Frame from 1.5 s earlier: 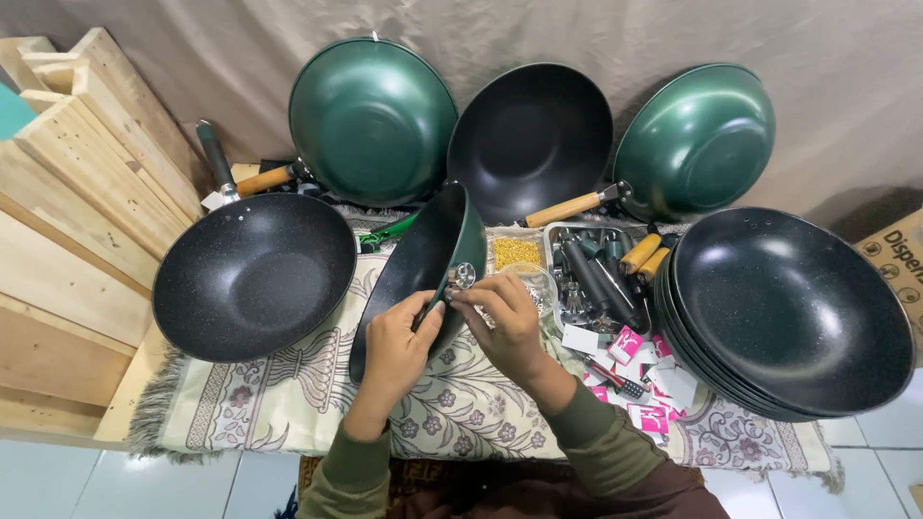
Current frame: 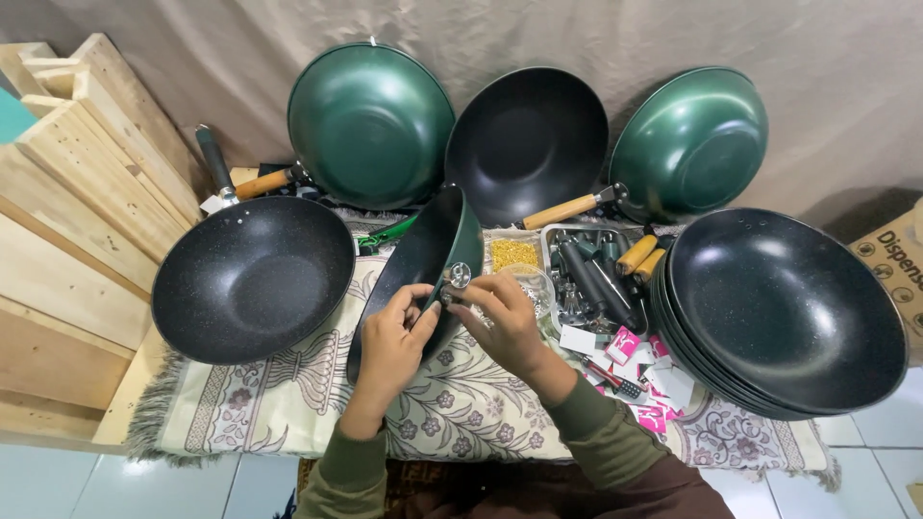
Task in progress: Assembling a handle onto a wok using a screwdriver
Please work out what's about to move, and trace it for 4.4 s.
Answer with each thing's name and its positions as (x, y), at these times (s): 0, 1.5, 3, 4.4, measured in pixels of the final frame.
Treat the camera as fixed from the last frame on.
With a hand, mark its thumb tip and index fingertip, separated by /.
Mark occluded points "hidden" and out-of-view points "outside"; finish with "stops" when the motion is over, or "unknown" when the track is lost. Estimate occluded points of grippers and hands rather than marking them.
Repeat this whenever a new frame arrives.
round clear plastic tub of fasteners: (529, 290) (529, 290) (520, 293) (463, 231)
right hand: (453, 301)/(457, 294) (449, 298)/(449, 297) (505, 335)/(511, 313) (479, 294)/(485, 266)

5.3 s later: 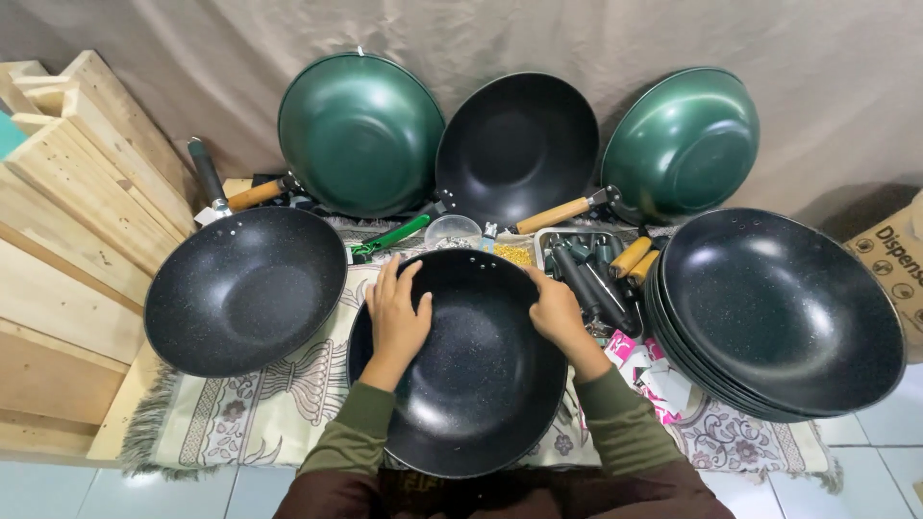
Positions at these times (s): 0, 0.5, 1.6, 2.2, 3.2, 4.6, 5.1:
screwdriver with red, white and black handle: hidden hidden hidden (568, 323) (599, 365) (444, 312) (444, 312)
left hand: (427, 297)/(420, 264) (408, 312)/(396, 287) (413, 320)/(399, 300) (555, 325)/(559, 314) (583, 359)/(585, 349) (444, 308)/(443, 301) (446, 309)/(444, 302)
right hand: (544, 303)/(522, 267) (514, 293)/(494, 266) (498, 282)/(486, 254) (573, 328)/(578, 323) (608, 380)/(606, 360) (437, 311)/(437, 313) (438, 315)/(438, 315)

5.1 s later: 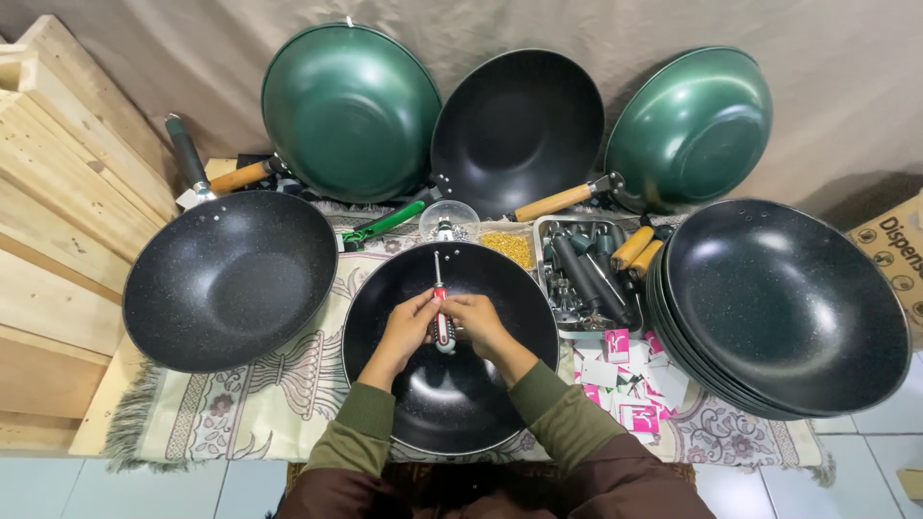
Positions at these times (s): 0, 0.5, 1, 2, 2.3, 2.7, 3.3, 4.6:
left hand: (444, 299)/(441, 291) (445, 300)/(441, 292) (458, 329)/(444, 311) (462, 331)/(442, 299) (461, 323)/(442, 299) (462, 328)/(443, 298) (463, 331)/(445, 297) (458, 324)/(438, 296)

